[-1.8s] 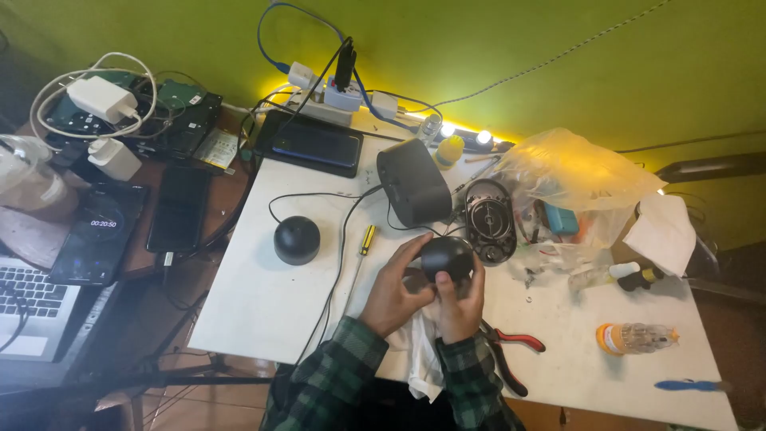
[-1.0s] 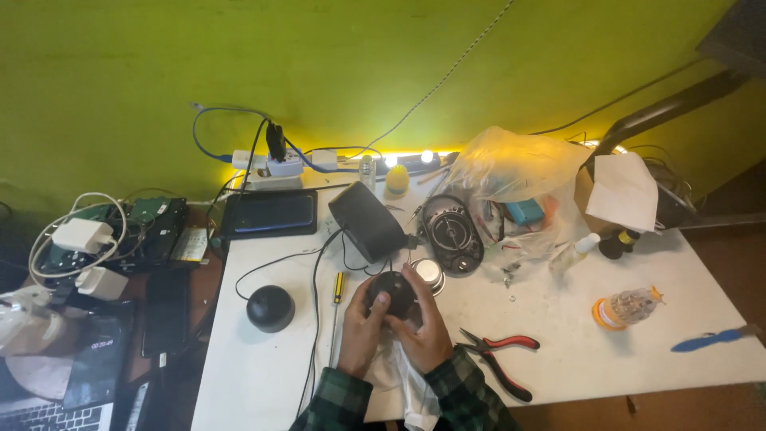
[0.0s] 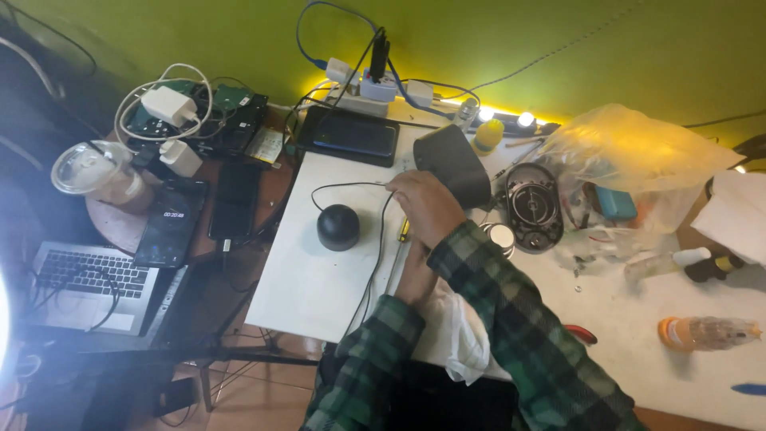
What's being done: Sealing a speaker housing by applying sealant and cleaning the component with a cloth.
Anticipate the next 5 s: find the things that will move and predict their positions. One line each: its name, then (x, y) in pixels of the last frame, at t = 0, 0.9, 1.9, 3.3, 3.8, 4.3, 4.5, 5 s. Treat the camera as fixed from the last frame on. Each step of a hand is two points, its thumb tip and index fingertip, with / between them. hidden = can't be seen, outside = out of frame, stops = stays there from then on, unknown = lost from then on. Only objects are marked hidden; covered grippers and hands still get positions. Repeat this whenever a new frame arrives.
left hand: (435, 228)/(430, 213) (427, 216)/(431, 208) (433, 227)/(439, 219) (426, 225)/(422, 211) (421, 221)/(410, 212) (440, 229)/(434, 216) (435, 229)/(432, 217) (443, 232)/(436, 216)
right hand: (395, 194)/(388, 188) (383, 175)/(385, 171) (484, 241)/(490, 241) (402, 191)/(399, 188) (379, 182)/(381, 189) (457, 192)/(456, 187) (482, 243)/(485, 238) (479, 251)/(478, 249)

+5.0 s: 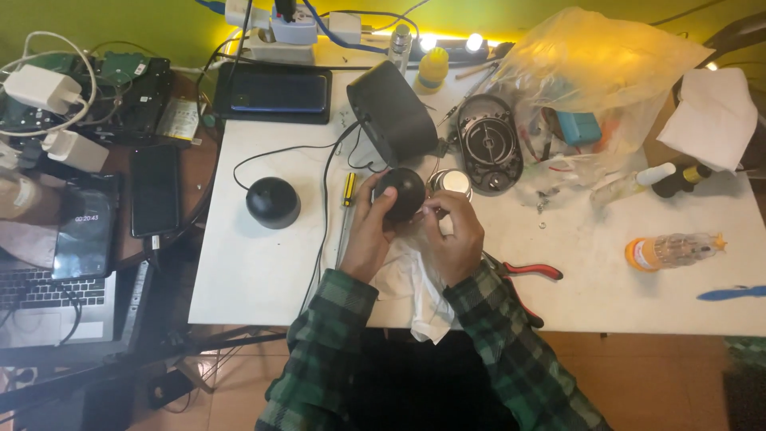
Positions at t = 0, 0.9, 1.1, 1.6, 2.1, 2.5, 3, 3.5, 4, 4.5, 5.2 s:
round black speaker housing: (400, 194) (390, 187) (390, 186) (385, 186) (386, 192) (384, 191) (385, 191) (380, 192) (381, 195) (406, 187) (395, 193)
yellow and black screwdriver: (346, 211) (346, 211) (346, 211) (346, 211) (346, 211) (346, 211) (346, 211) (346, 211) (346, 211) (347, 236) (440, 152)
left hand: (387, 189)/(381, 171) (395, 192)/(369, 165) (396, 191)/(376, 168) (395, 194)/(364, 171) (407, 203)/(368, 176) (408, 203)/(368, 177) (408, 203)/(369, 176) (409, 205)/(372, 174) (410, 205)/(372, 175) (399, 207)/(371, 168) (403, 196)/(381, 175)
right hand: (429, 204)/(427, 202) (413, 231)/(412, 226) (413, 229)/(411, 221) (408, 228)/(405, 221) (402, 186)/(398, 183) (391, 179)/(391, 181) (394, 186)/(390, 185) (401, 175)/(382, 176) (405, 179)/(373, 178) (342, 198)/(349, 188) (479, 141)/(510, 101)

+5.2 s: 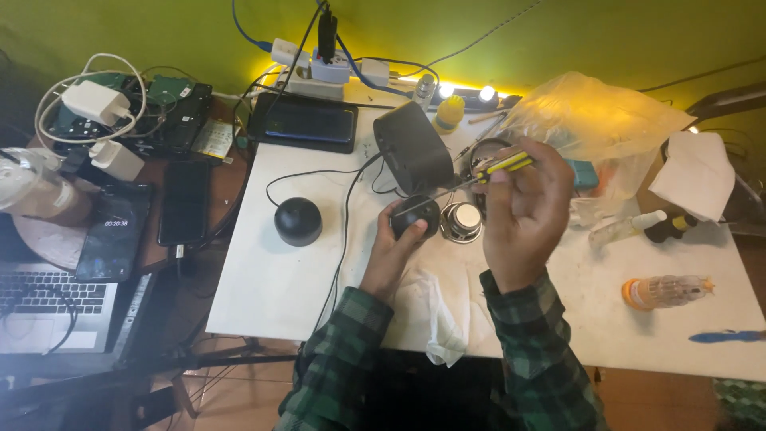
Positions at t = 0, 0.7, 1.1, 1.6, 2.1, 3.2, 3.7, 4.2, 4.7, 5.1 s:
yellow and black screwdriver: (474, 180) (463, 200) (462, 197) (456, 189) (463, 211) (456, 218) (440, 191) (441, 192) (446, 195) (444, 199)
right hand: (505, 173)/(534, 142) (466, 208)/(495, 177) (463, 197)/(498, 169) (471, 194)/(490, 165) (467, 210)/(501, 195) (456, 227)/(480, 210) (441, 191)/(452, 164) (445, 194)/(456, 174) (443, 194)/(459, 179) (448, 199)/(456, 181)

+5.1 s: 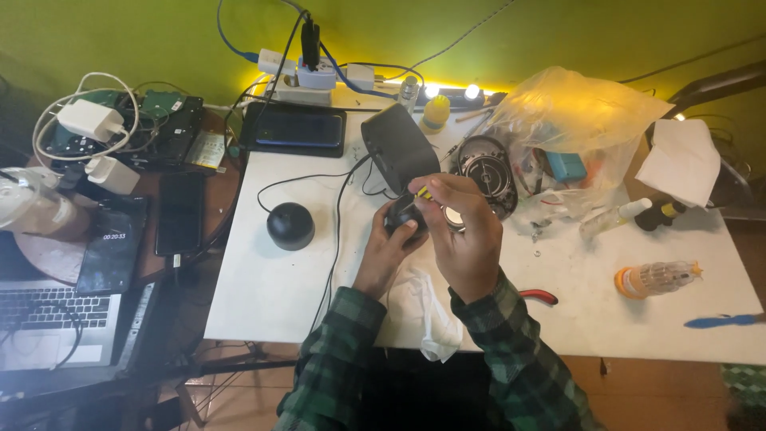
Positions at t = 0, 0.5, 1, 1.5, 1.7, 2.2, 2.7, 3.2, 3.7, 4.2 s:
right hand: (425, 197)/(430, 179) (423, 202)/(441, 187) (420, 206)/(432, 188) (424, 201)/(442, 184) (425, 208)/(441, 196) (418, 206)/(438, 194) (417, 208)/(421, 193) (414, 202)/(418, 186) (416, 198)/(428, 187) (425, 199)/(438, 187)

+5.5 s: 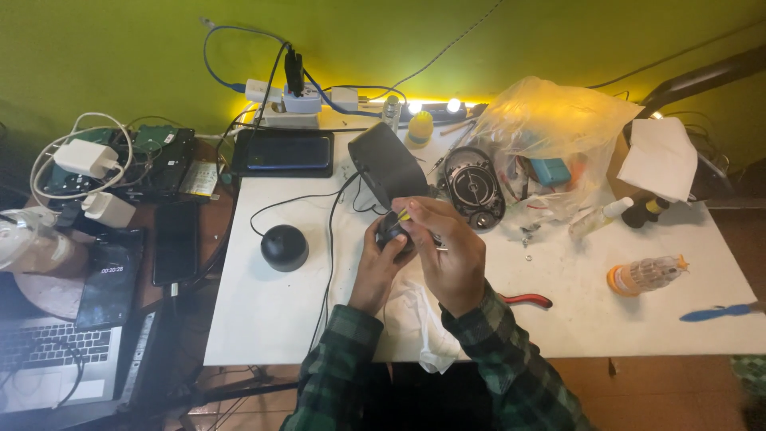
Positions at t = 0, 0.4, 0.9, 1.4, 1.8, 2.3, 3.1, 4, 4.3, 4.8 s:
yellow and black screwdriver: (401, 219) (400, 219) (409, 222) (404, 222) (400, 221) (409, 217) (488, 224) (446, 221) (448, 225) (460, 215)
right hand: (404, 219)/(406, 202) (401, 220)/(403, 201) (405, 224)/(415, 210) (410, 222)/(416, 209) (399, 223)/(405, 205) (405, 218)/(417, 206) (505, 224)/(534, 211) (455, 225)/(461, 202) (458, 227)/(462, 212) (465, 214)/(490, 197)

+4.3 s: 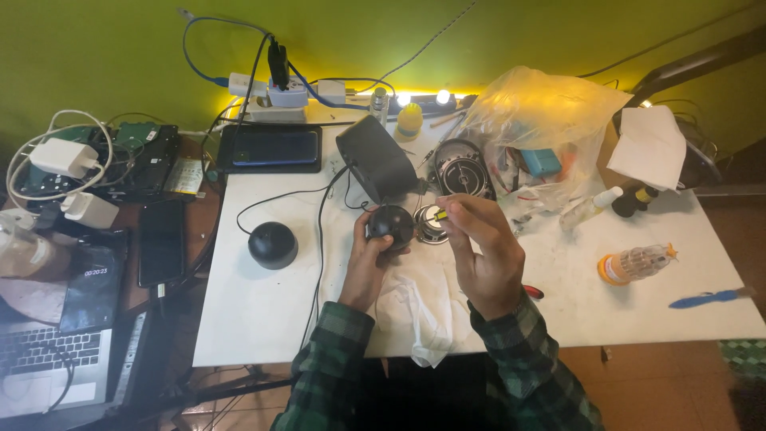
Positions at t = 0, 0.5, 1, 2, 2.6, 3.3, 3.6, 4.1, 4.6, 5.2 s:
yellow and black screwdriver: (434, 218) (447, 208) (432, 208) (439, 198) (432, 202) (433, 198) (441, 195) (438, 195) (434, 199) (446, 198)
right hand: (445, 219)/(449, 204) (452, 206)/(477, 188) (436, 209)/(446, 191) (445, 196)/(453, 169) (438, 200)/(448, 183) (444, 198)/(444, 181) (440, 193)/(459, 176) (445, 194)/(452, 175) (444, 197)/(449, 179) (443, 196)/(465, 176)

